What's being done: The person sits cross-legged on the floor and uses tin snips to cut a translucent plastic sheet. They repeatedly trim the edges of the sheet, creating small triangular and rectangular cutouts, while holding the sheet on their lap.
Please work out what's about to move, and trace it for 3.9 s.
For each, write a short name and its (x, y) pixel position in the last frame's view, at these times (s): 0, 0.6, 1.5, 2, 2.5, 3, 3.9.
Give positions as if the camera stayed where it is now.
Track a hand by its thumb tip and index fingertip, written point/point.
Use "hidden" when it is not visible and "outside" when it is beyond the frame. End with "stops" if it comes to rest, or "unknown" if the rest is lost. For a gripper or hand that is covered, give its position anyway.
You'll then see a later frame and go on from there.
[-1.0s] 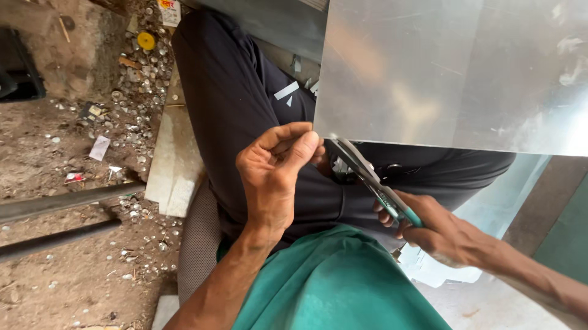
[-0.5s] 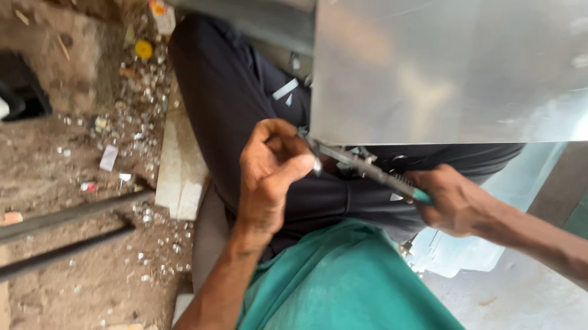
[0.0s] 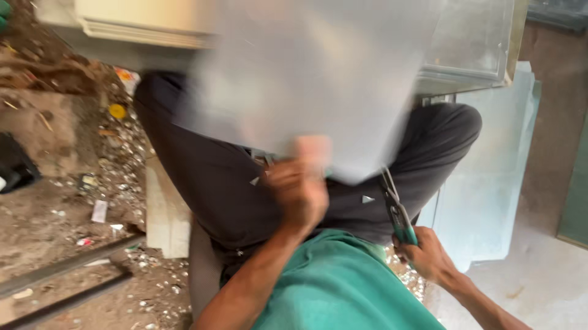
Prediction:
large shiny gray sheet: (312, 73) (419, 111) (359, 92) (369, 99) (369, 114) (359, 116) (354, 109)
green-handled tin snips: (395, 209) (392, 214) (427, 232) (413, 212) (406, 251) (376, 211) (371, 210)
left hand: (328, 124)/(332, 141) (369, 162)/(370, 156) (407, 139)/(407, 152) (435, 155)/(430, 150) (334, 144)/(322, 150) (337, 177)/(308, 163) (332, 177)/(319, 164)
right hand: (401, 251)/(398, 256) (396, 269)/(378, 248) (416, 274)/(402, 251) (405, 257)/(393, 245) (421, 297)/(401, 280) (404, 262)/(370, 222) (402, 243)/(390, 234)

